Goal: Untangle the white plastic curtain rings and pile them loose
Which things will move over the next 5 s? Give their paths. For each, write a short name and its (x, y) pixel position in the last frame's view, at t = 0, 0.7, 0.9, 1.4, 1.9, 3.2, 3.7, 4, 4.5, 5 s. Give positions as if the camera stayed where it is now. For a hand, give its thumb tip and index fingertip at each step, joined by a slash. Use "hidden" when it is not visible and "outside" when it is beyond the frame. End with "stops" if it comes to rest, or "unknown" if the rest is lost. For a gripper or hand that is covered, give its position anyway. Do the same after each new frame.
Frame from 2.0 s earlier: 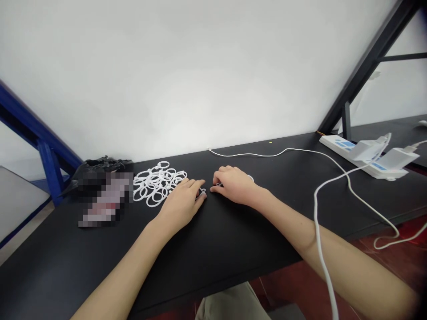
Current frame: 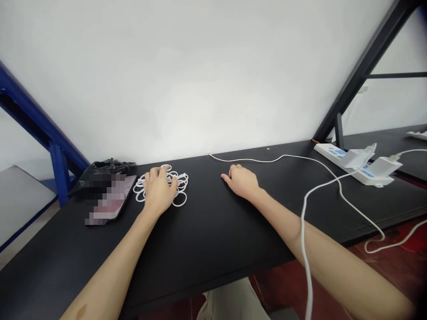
left hand: (174, 176)/(171, 167) (219, 197)/(222, 200) (208, 186)/(210, 191) (205, 185)/(203, 193) (177, 174)/(171, 173) (182, 177)/(175, 173) (176, 171)/(169, 165) (170, 169)/(161, 159) (166, 183)/(166, 165) (174, 178)/(169, 171)
right hand: (223, 174)/(231, 177) (204, 171)/(210, 183) (206, 171)/(208, 182) (204, 176)/(202, 174) (200, 185)/(198, 183) (199, 193)/(200, 197) (199, 194)/(199, 199) (199, 195)/(200, 200) (198, 196)/(198, 199) (196, 205)/(191, 195)

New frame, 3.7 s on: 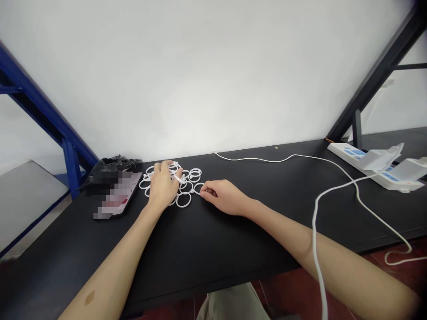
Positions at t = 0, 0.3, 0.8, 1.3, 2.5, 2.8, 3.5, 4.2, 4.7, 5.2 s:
white plastic curtain ring: hidden hidden hidden hidden (202, 185) (209, 200) hidden hidden (220, 181) hidden
white plastic curtain ring: hidden hidden hidden hidden hidden hidden (199, 186) (203, 181) (202, 200) (221, 183)
left hand: (180, 169)/(174, 163) (174, 167)/(166, 157) (171, 180)/(171, 162) (178, 176)/(173, 168) (202, 181)/(200, 190) (210, 193)/(198, 213) (196, 186)/(196, 185) (204, 180)/(202, 187) (203, 183)/(191, 213) (189, 174)/(189, 176)
right hand: (203, 193)/(203, 198) (202, 194)/(203, 199) (202, 195)/(202, 198) (199, 204)/(195, 194) (201, 186)/(205, 182) (198, 186)/(216, 201) (217, 175)/(225, 181) (202, 183)/(204, 184) (201, 187)/(212, 208) (212, 166)/(224, 181)

